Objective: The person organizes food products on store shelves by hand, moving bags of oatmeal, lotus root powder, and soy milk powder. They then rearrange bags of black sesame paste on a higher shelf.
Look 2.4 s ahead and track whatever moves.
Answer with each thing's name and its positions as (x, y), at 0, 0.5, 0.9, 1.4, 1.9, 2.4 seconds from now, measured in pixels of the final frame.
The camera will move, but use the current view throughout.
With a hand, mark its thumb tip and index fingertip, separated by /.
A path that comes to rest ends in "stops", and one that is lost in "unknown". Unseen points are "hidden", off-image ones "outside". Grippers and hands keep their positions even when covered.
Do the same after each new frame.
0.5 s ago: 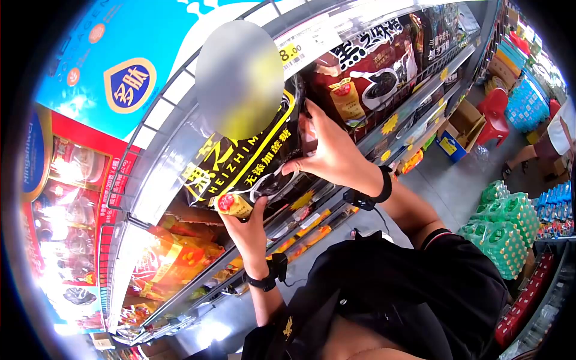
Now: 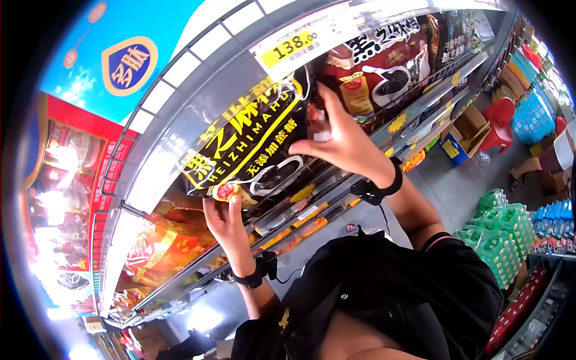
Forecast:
left hand: (234, 194)/(219, 184) (231, 193)/(213, 178) (223, 194)/(216, 183) (216, 194)/(212, 189) (211, 192)/(212, 190) (206, 186)/(210, 189)
right hand: (294, 144)/(312, 81) (296, 128)/(305, 82) (295, 129)/(305, 88) (292, 127)/(304, 99) stops

